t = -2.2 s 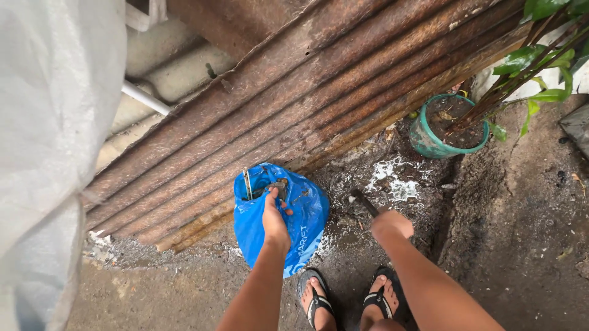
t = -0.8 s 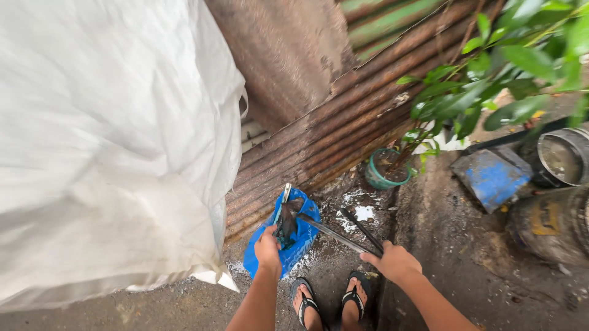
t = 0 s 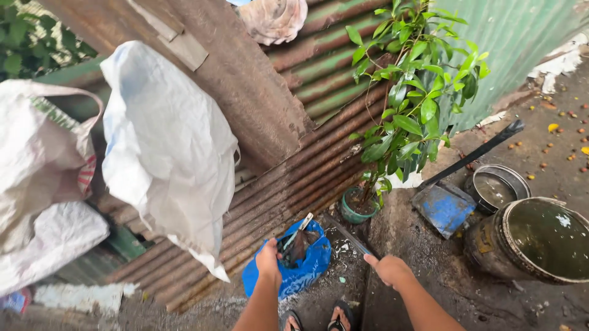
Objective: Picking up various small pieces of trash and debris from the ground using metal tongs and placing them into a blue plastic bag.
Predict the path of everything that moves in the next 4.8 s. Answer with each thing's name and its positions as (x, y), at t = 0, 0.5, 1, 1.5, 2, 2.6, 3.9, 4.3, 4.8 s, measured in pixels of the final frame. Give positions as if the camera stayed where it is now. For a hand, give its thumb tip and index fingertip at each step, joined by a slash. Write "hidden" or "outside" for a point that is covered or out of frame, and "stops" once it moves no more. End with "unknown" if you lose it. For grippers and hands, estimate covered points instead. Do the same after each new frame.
blue plastic bag: (289, 259) (290, 286) outside outside (280, 297) (358, 292) (473, 278) (512, 306) outside
metal tongs: (350, 237) (341, 262) (317, 278) (307, 282) (365, 266) (450, 286) outside outside outside
left hand: (274, 238)/(276, 243) (261, 278)/(264, 282) (233, 325)/(238, 328) (225, 305)/(230, 311) (267, 271)/(271, 276) (347, 261)/(346, 267) (501, 256)/(487, 263) (560, 265)/(537, 267) outside
right hand: (364, 254)/(386, 280) (366, 270)/(390, 275) (340, 283)/(358, 266) (327, 298)/(350, 287) (382, 295)/(406, 306) (472, 324)/outside outside outside outside

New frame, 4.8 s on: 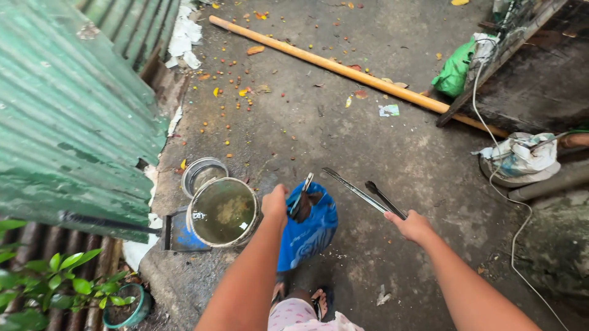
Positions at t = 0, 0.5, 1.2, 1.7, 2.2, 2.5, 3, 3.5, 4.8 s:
blue plastic bag: (306, 223) (319, 174) (337, 127) (345, 144) (343, 147) (343, 146) (344, 148) (349, 143) (339, 149)
metal tongs: (366, 194) (381, 173) (402, 134) (388, 143) (393, 148) (387, 148) (384, 145) (384, 153) (391, 135)
left hand: (284, 188)/(282, 196) (312, 141)/(309, 149) (334, 101)/(332, 110) (340, 146)/(338, 152) (328, 147)/(315, 154) (330, 145)/(308, 146) (326, 152)/(324, 155) (327, 147)/(325, 151) (367, 124)/(362, 121)
right hand: (385, 214)/(406, 220) (399, 189)/(414, 202) (420, 142)/(435, 152) (407, 151)/(423, 154) (408, 155)/(421, 164) (405, 156)/(417, 163) (403, 153)/(414, 158) (402, 151)/(405, 157) (397, 142)/(410, 143)

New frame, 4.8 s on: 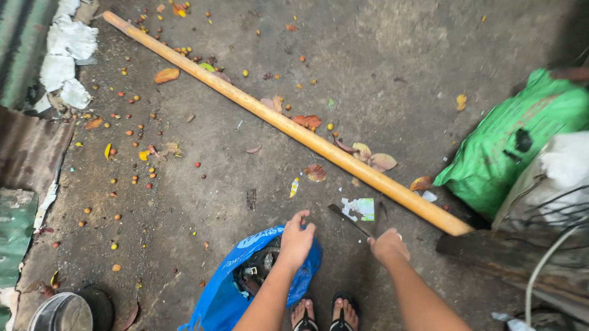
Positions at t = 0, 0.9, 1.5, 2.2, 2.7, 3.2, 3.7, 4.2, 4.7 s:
metal tongs: (362, 221) (372, 222) (370, 227) (357, 228) (382, 233) (364, 238) (369, 237) (355, 231) (362, 235)
left hand: (312, 225)/(307, 212) (312, 215)/(310, 205) (311, 217)/(310, 209) (313, 215)/(313, 207) (315, 219)/(314, 210) (314, 218)/(313, 210) (308, 223)/(307, 216) (309, 225)/(308, 217) (299, 229)/(297, 220)
right hand: (369, 239)/(391, 237) (371, 244)/(388, 240) (371, 253)/(383, 248) (362, 257)/(372, 254) (389, 260)/(396, 254) (368, 264)/(374, 263) (372, 267)/(388, 262) (348, 247)/(352, 260) (365, 260)/(365, 259)

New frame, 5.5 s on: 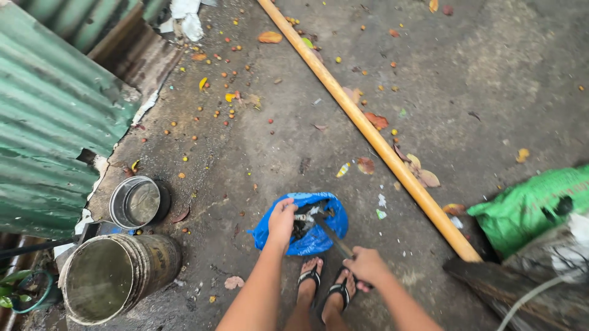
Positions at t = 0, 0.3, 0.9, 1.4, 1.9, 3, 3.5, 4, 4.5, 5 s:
metal tongs: (333, 236) (332, 230) (351, 229) (461, 232) (469, 222) (445, 221) (393, 235) (338, 236) (334, 219) (380, 192)
orange-brown leaf: (454, 209) (454, 209) (454, 209) (454, 209) (454, 209) (436, 193) (356, 203) (321, 216) hidden hidden
left hand: (294, 207)/(293, 201) (297, 212)/(296, 207) (323, 227)/(320, 219) (404, 232)/(398, 223) (408, 205)/(407, 198) (405, 183)/(402, 177) (351, 194)/(347, 189) (297, 223)/(295, 217) (292, 220)/(291, 213) (327, 170)/(326, 164)
right hand: (345, 261)/(352, 260) (341, 254)/(359, 252) (362, 259)/(369, 262) (452, 249)/(452, 273) (456, 231)/(455, 249) (446, 245)/(448, 257) (416, 261)/(426, 267) (350, 252)/(363, 263) (345, 237)/(357, 253) (393, 219)/(410, 246)

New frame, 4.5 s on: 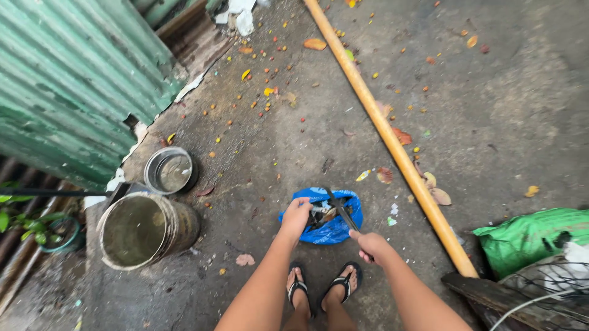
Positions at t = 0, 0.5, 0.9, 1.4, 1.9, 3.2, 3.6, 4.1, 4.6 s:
metal tongs: (343, 213) (389, 196) (419, 196) (441, 202) (426, 200) (430, 183) (443, 195) (443, 195) (380, 224)
bunch of pale dry leaves: (436, 190) (436, 190) (436, 190) (436, 190) (436, 190) (438, 170) (447, 171) (442, 161) (364, 201)
narrow reddish leaf: (422, 170) (422, 170) (422, 170) (422, 170) (422, 170) (423, 174) (429, 172) (444, 163) (428, 168)
left hand: (310, 206)/(309, 200) (349, 169)/(348, 164) (383, 163)/(380, 157) (404, 172)/(397, 168) (399, 166)/(395, 163) (394, 166)/(391, 164) (399, 165)/(395, 163) (404, 164)/(399, 161) (335, 198)/(331, 195)
right hand: (350, 230)/(359, 245) (396, 221)/(407, 245) (422, 216)/(426, 241) (439, 218)/(440, 234) (420, 201)/(422, 213) (435, 193)/(435, 196) (447, 210)/(454, 209) (455, 217)/(461, 218) (402, 244)/(410, 243)

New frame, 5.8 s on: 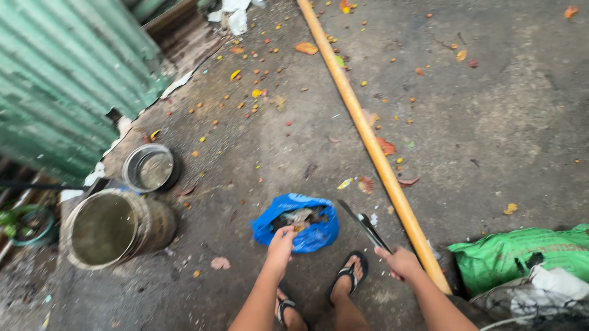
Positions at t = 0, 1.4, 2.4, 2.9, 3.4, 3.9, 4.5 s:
metal tongs: (364, 226) (412, 193) (364, 199) (358, 199) (353, 200) (345, 192) (341, 184)
narrow reddish leaf: (408, 181) (408, 174) (355, 181) (359, 179) (351, 173) (327, 170) (325, 170)
round red-brown leaf: (366, 185) (366, 185) (366, 185) (358, 192) (343, 185) (340, 178) (338, 178)
left hand: (294, 234)/(294, 229) (345, 182)/(342, 178) (332, 191)/(330, 187) (333, 193)/(330, 190) (327, 194)/(324, 191) (314, 193)/(312, 190) (309, 193)/(307, 190)
right hand: (374, 248)/(388, 262) (411, 207)/(418, 210) (361, 212)/(376, 212) (356, 213)/(358, 214) (359, 214)/(362, 213) (351, 204)/(359, 201) (339, 198)/(352, 195)

